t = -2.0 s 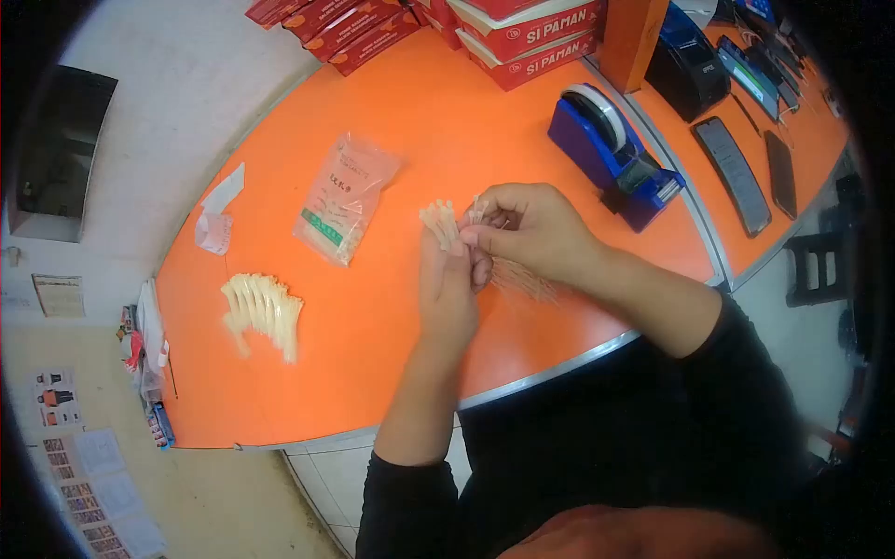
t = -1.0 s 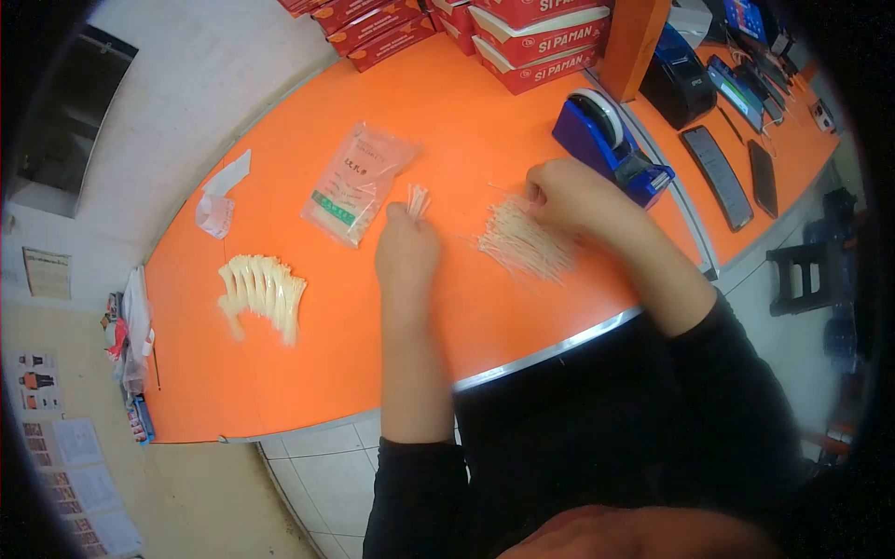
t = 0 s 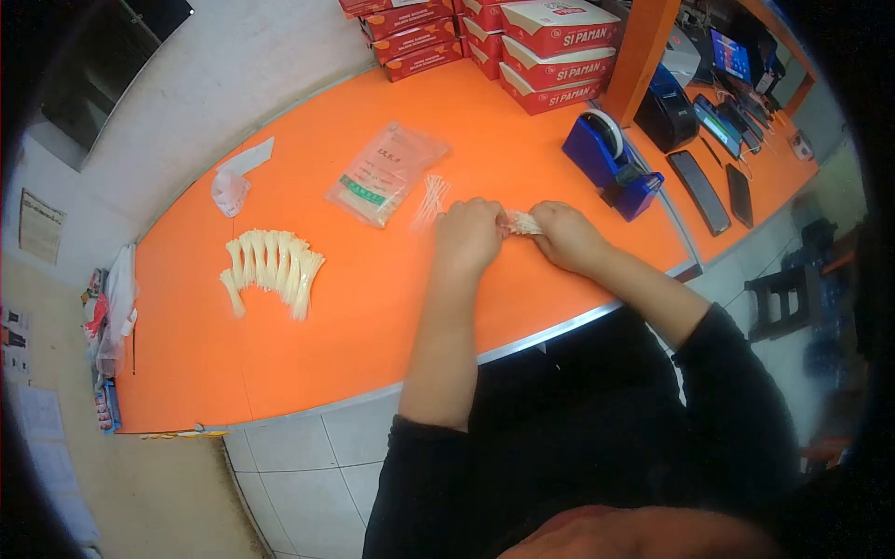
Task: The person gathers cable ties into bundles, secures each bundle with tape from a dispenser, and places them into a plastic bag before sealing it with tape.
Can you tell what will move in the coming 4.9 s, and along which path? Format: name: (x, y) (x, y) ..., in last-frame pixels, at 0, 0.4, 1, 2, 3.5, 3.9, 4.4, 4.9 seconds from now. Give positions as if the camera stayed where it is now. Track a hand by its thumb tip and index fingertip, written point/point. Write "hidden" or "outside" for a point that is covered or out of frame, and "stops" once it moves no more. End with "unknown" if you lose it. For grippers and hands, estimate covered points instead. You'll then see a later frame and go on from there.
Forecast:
bundle of cream cable ties: (523, 224) (527, 222) (573, 142) (589, 144) (589, 164) (597, 185) (607, 195) (592, 192)
left hand: (501, 233)/(496, 217) (502, 221)/(495, 216) (520, 216)/(512, 196) (548, 164)/(557, 159) (563, 177)/(569, 182) (582, 202)/(587, 208) (586, 199)/(585, 212) (583, 200)/(577, 202)
right hand: (535, 233)/(538, 223) (534, 232)/(537, 221) (540, 137)/(540, 147) (542, 160)/(548, 150) (572, 124)/(542, 119) (571, 121)/(541, 125) (558, 173)/(537, 195) (593, 121)/(559, 108)

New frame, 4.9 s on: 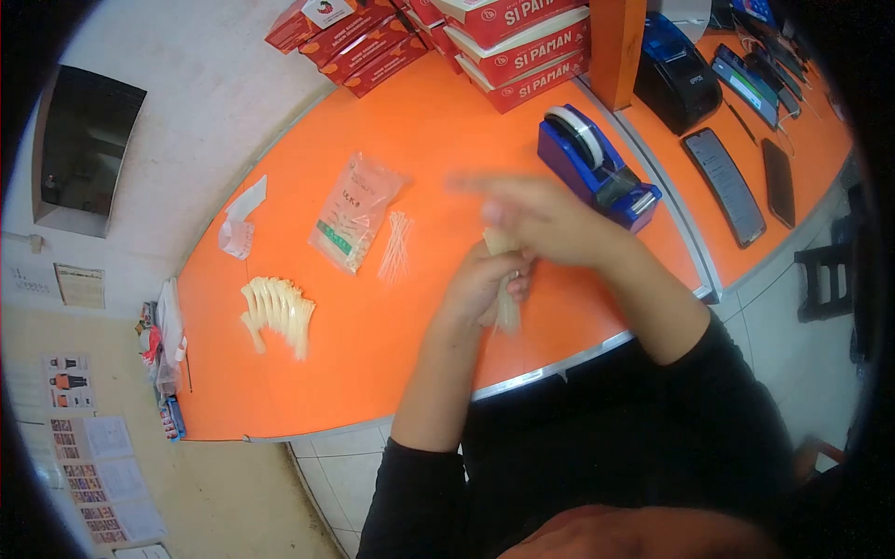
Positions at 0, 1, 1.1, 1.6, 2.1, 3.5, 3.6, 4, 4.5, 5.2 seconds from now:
bundle of cream cable ties: (505, 277) (447, 252) (447, 252) (397, 253) (454, 245) (568, 355) (585, 362) (613, 316) (638, 300) (672, 277)
left hand: (532, 251)/(527, 251) (458, 221)/(446, 226) (459, 221)/(448, 222) (393, 232)/(411, 231) (473, 230)/(478, 224) (602, 342)/(589, 329) (615, 339)/(604, 320) (628, 312)/(608, 263) (656, 291)/(613, 214) (682, 281)/(674, 298)
right hand: (503, 171)/(470, 148) (465, 276)/(475, 268) (461, 273)/(466, 262) (457, 256)/(444, 259) (504, 163)/(475, 163) (585, 363)/(551, 315) (598, 352)/(565, 314) (704, 261)/(676, 228) (650, 262)/(650, 262) (664, 231)/(673, 236)

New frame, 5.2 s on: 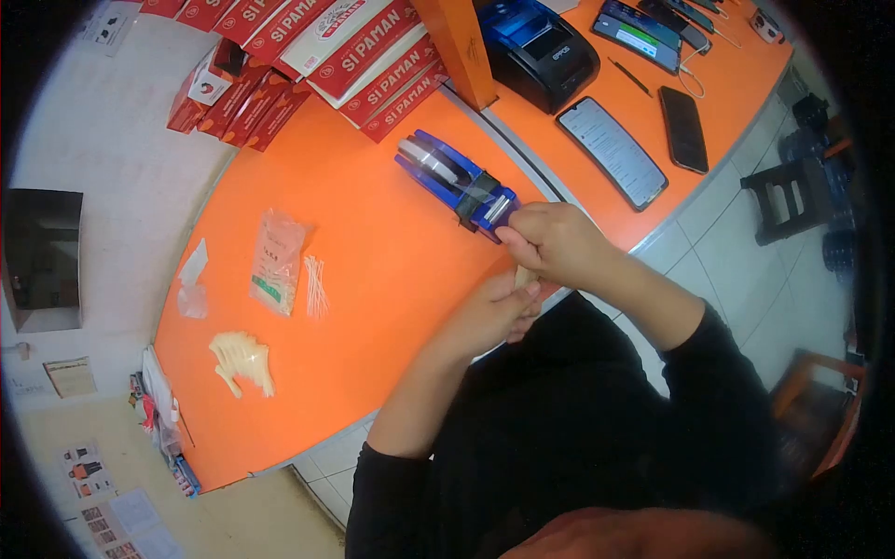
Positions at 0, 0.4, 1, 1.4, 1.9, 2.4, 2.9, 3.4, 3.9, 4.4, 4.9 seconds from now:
bundle of cream cable ties: (524, 277) (539, 239) (553, 283) (573, 279) (564, 294) (586, 293) (587, 281) (545, 271) (442, 232) (394, 307) (479, 384)
strip of clear tape: hidden (472, 190) (518, 257) (519, 250) (518, 263) (524, 256) (538, 251) (512, 227) hidden hidden hidden
left hand: (537, 278)/(537, 292) (541, 246)/(539, 250) (553, 297)/(552, 298) (574, 276)/(577, 266) (555, 294)/(566, 296) (587, 293)/(588, 297) (587, 282)/(585, 288) (552, 288)/(505, 262) (472, 249)/(434, 234) (385, 335)/(400, 317) (483, 400)/(480, 384)
right hand: (502, 240)/(520, 239) (489, 198)/(505, 202) (578, 319)/(577, 322) (573, 286)/(577, 282) (533, 230)/(531, 217) (492, 209)/(487, 225) (496, 224)/(498, 230) (511, 198)/(506, 202) (511, 344)/(496, 362) (436, 347)/(436, 334) (481, 374)/(454, 373)

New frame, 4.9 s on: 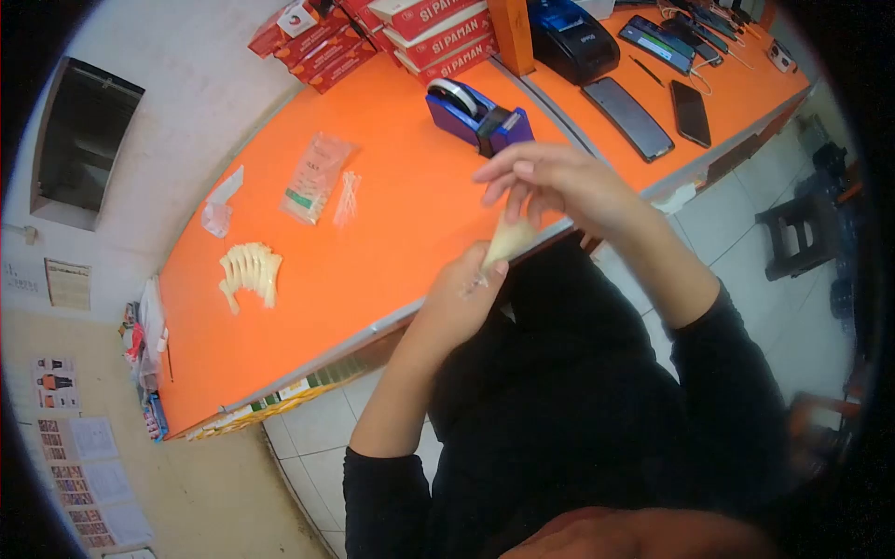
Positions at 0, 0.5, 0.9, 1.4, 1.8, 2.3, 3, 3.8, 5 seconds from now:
bundle of cream cable ties: (501, 250) (550, 335) (568, 363) (568, 375) (572, 362) (542, 317) (522, 293) (484, 263) (431, 235)
strip of clear tape: hidden hidden (517, 335) (536, 351) (531, 338) hidden hidden hidden hidden
left hand: (503, 261)/(499, 260) (527, 331)/(558, 351) (554, 359)/(562, 376) (551, 368)/(564, 375) (550, 372)/(555, 366) (525, 348)/(518, 314) (487, 315)/(485, 308) (483, 289)/(464, 288) (398, 304)/(396, 287)
right hand: (512, 172)/(485, 190) (540, 334)/(502, 316) (542, 326)/(533, 326) (541, 346)/(521, 348) (552, 342)/(546, 332) (552, 303)/(534, 302) (494, 302)/(496, 294) (461, 275)/(453, 280) (382, 227)/(401, 241)

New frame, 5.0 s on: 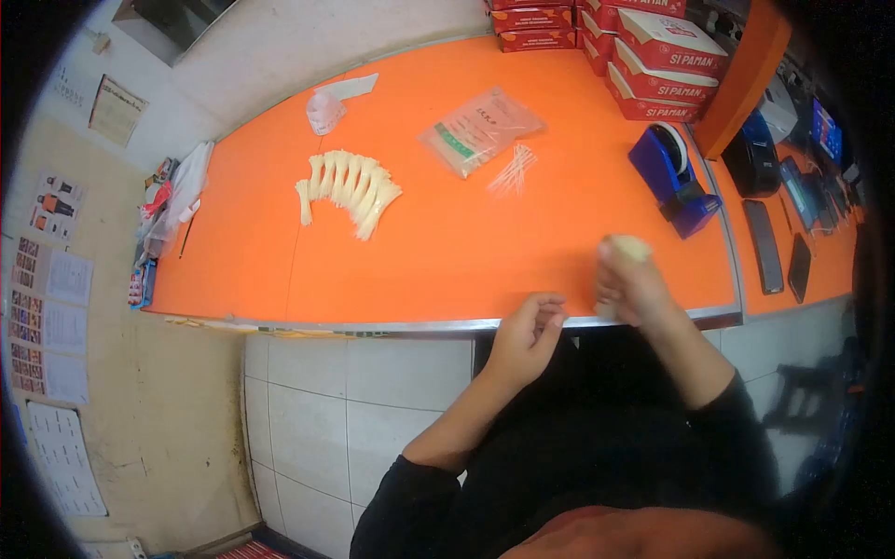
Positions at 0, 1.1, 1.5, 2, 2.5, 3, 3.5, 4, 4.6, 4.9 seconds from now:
bundle of cream cable ties: (620, 268) (380, 244) stops
small bunch of cable ties: (513, 169) (513, 169) (513, 169) (513, 169) (513, 169) (513, 169) (513, 169) (513, 169) (528, 155) (508, 133)
clear plastic bag with green label: (480, 131) (468, 108) (448, 106) (493, 146) (521, 159) (539, 155) (544, 181) (486, 135) (512, 61) (512, 61)
bundle of cream cable ties: (468, 141) (456, 118) (424, 114) (472, 134) (501, 135) (529, 134) (543, 150) (661, 116) (653, 172) (655, 175)
left hand: (558, 319)/(557, 299) (433, 138)/(445, 133) (388, 131)/(403, 114) (435, 132)/(440, 126) (477, 143)/(477, 141) (476, 133)/(478, 135) (477, 131)/(488, 141) (431, 135)/(442, 135) (521, 170)/(510, 163) (518, 144)/(514, 151)
right hand: (604, 240)/(610, 264) (478, 98)/(476, 95) (458, 88)/(444, 94) (458, 132)/(445, 128) (470, 132)/(467, 112) (541, 104)/(529, 109) (522, 127)/(524, 148) (695, 88)/(685, 114) (657, 132)/(657, 161) (653, 133)/(656, 162)

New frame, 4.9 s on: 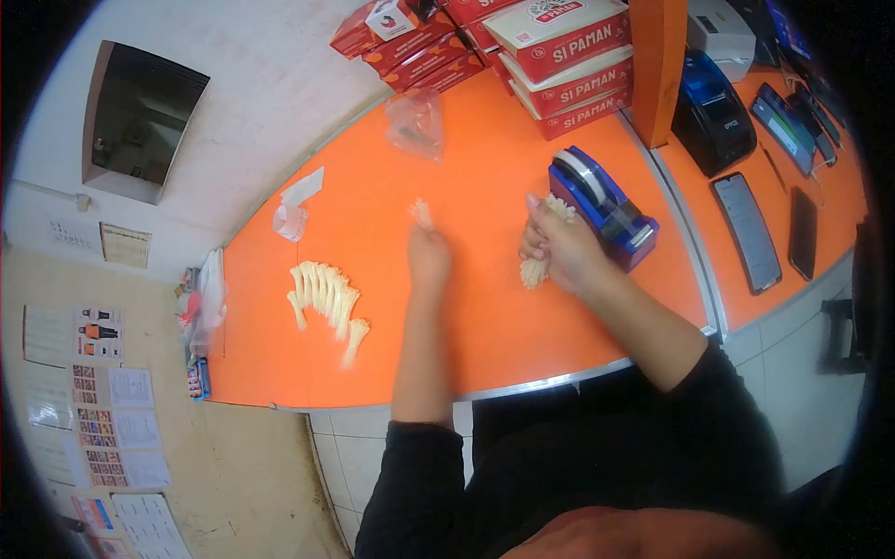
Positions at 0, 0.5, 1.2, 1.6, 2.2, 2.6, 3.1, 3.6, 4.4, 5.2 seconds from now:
small bunch of cable ties: (422, 217) (519, 226) hidden hidden hidden hidden hidden hidden hidden hidden
bundle of cream cable ties: (545, 242) (541, 231) (496, 236) (499, 256) (461, 274) (477, 275) (529, 270) (531, 270) hidden (510, 259)
left hand: (434, 226)/(434, 231) (542, 260)/(538, 224) (515, 245)/(523, 231) (506, 257)/(520, 252) (494, 261)/(493, 252) (508, 264)/(500, 258) (556, 272)/(555, 276) (548, 271)/(541, 259) (538, 261)/(524, 243) (517, 254)/(520, 254)
right hand: (530, 193)/(544, 225) (524, 206)/(517, 229) (497, 236)/(494, 231) (519, 209)/(505, 190) (524, 206)/(492, 211) (524, 230)/(485, 248) (539, 241)/(511, 203) (522, 247)/(504, 204) (502, 253)/(513, 235) (531, 208)/(511, 209)

